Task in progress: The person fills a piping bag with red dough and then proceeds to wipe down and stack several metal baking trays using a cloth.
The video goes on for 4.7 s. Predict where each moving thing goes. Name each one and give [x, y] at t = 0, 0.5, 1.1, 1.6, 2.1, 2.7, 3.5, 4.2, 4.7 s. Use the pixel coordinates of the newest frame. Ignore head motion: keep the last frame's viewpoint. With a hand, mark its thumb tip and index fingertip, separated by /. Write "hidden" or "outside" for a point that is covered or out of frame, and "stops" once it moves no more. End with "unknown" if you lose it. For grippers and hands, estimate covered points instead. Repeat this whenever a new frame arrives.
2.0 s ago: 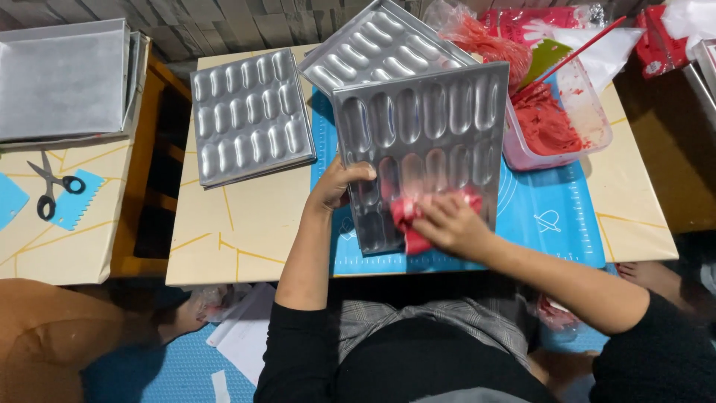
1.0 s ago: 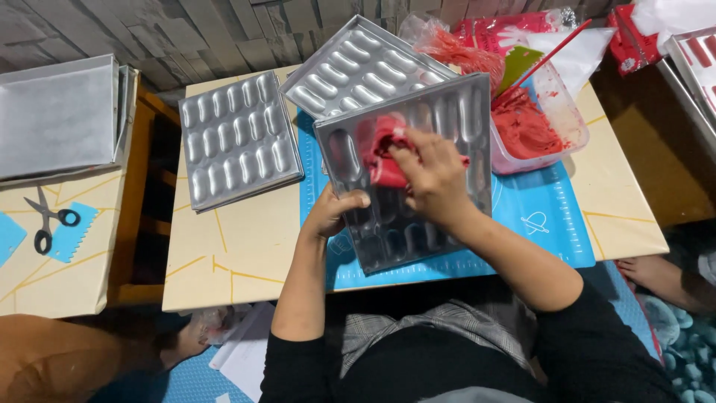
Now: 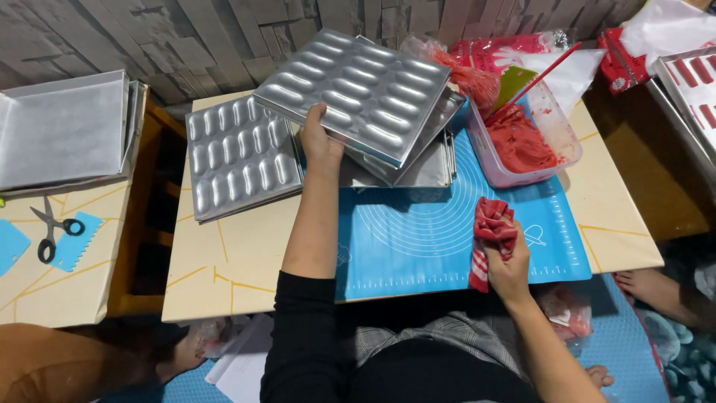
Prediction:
red and white striped cloth: [492, 237] [489, 239] [449, 230] [289, 210] [309, 231] [456, 215] [351, 166] [433, 262] [478, 172]
metal tray with oval molds: [243, 154] [243, 154] [222, 154] [218, 154] [132, 158] [355, 206] [371, 285] [298, 211] [379, 235]
left hand: [321, 104]/[320, 105] [318, 121]/[284, 123] [198, 192]/[185, 198] [188, 189]/[180, 195] [132, 205]/[124, 203] [320, 264]/[311, 245] [313, 160]/[337, 170] [235, 188]/[227, 170] [316, 204]/[308, 195]
right hand: [477, 237]/[487, 222] [475, 237]/[484, 222] [439, 234]/[442, 221] [270, 208]/[271, 192] [302, 237]/[294, 223] [461, 204]/[453, 198] [339, 179]/[338, 176] [441, 272]/[428, 269] [461, 196]/[474, 177]

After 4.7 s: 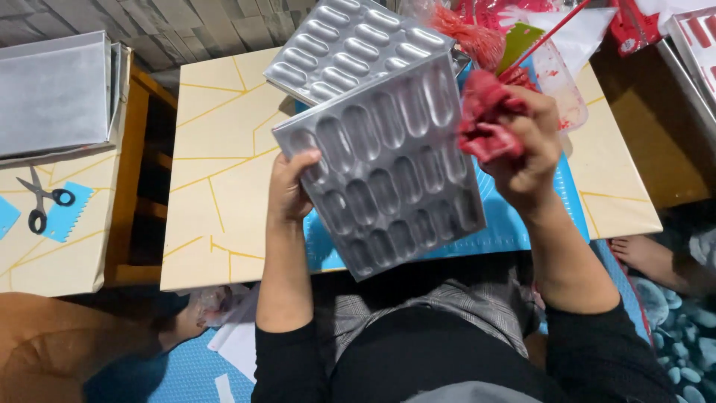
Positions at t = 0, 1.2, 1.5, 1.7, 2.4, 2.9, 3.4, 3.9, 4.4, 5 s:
red and white striped cloth: [488, 118] [386, 172] [414, 249] [432, 178] [449, 246] [455, 146] [506, 216] [452, 178] [418, 186] [486, 197]
metal tray with oval molds: [383, 166] [396, 156] [400, 156] [399, 155] [403, 158] [406, 161] [404, 157] [399, 160] [399, 158] [389, 143]
left hand: [315, 158]/[307, 149] [339, 129]/[332, 128] [344, 129]/[338, 126] [346, 130]/[338, 126] [346, 135]/[339, 129] [351, 133]/[344, 128] [344, 134]/[339, 134] [347, 136]/[340, 131] [344, 137]/[337, 133] [333, 138]/[328, 135]
right hand: [468, 144]/[483, 124] [375, 187]/[374, 185] [410, 269]/[403, 258] [449, 187]/[433, 180] [464, 253]/[448, 248] [461, 171]/[457, 143] [524, 230]/[514, 222] [456, 194]/[452, 169] [433, 199]/[416, 188] [486, 206]/[492, 179]

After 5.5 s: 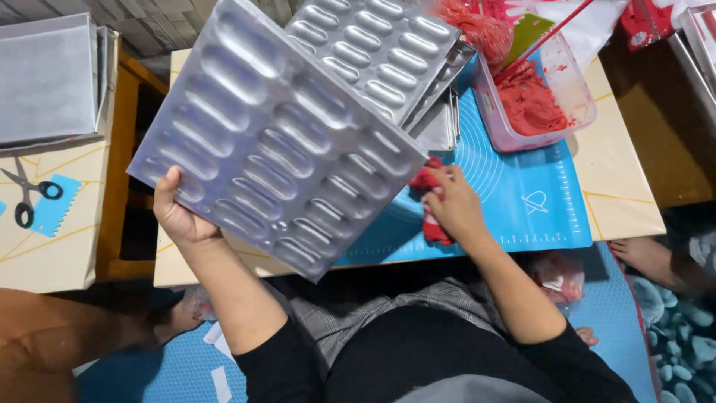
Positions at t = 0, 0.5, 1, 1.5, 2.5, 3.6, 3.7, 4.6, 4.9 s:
red and white striped cloth: [433, 199] [560, 197] [562, 192] [501, 186] [589, 203] [584, 198] stops
metal tray with oval molds: [378, 50] [378, 50] [378, 50] [378, 50] [343, 50] [200, 118] [201, 118] [192, 102] [202, 99]
metal tray with oval molds: [274, 140] [204, 175] [218, 124] [205, 111] [183, 121] stops
left hand: [174, 176]/[173, 153] [117, 156]/[137, 156] [166, 105]/[141, 96] [275, 181]/[238, 166] [337, 109]/[307, 104] [177, 163]/[176, 159] [180, 162]/[184, 162] [266, 160]/[238, 127] [281, 159]/[252, 126]
right hand: [427, 197]/[425, 171] [565, 191]/[579, 195] [564, 190]/[578, 182] [502, 180]/[510, 167] [598, 198]/[611, 187] stops

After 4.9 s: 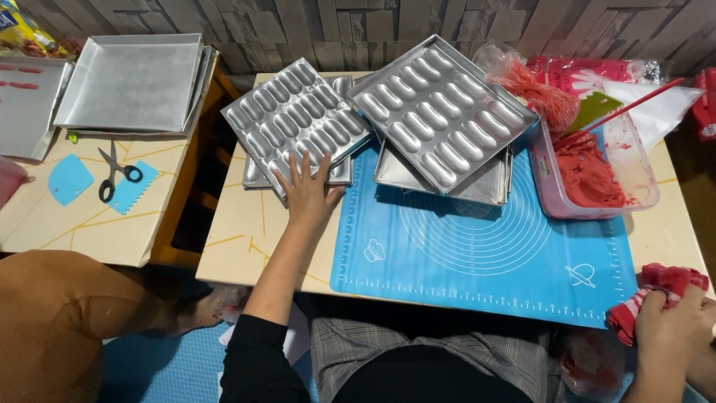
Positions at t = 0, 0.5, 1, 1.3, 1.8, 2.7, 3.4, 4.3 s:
metal tray with oval molds: [443, 113] [444, 109] [431, 106] [335, 101] [293, 117] [299, 125] stops
flat metal baking tray: [481, 185] [481, 185] [481, 185] [481, 185] [481, 185] [452, 133] [322, 102] [286, 124]
left hand: [345, 189]/[328, 155] [464, 185]/[465, 171] [422, 170]/[430, 165] [289, 185]/[302, 165] [253, 179]/[262, 170] [393, 140]/[384, 135] [268, 148]/[261, 135] [303, 148]/[283, 128]

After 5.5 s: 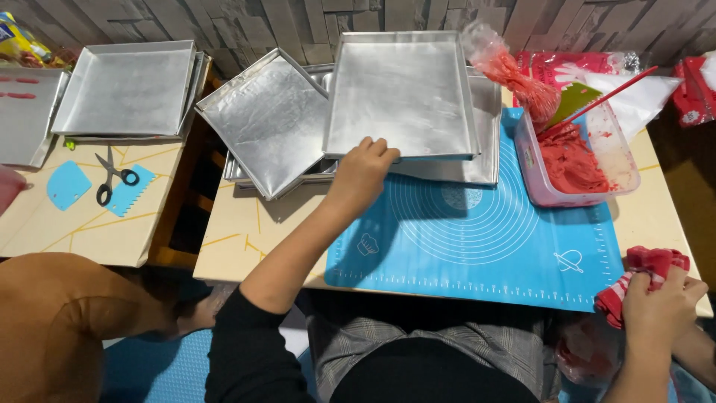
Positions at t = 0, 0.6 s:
flat metal baking tray: [401, 96] [269, 98]
left hand: [379, 164]/[392, 156] [250, 170]/[262, 156]

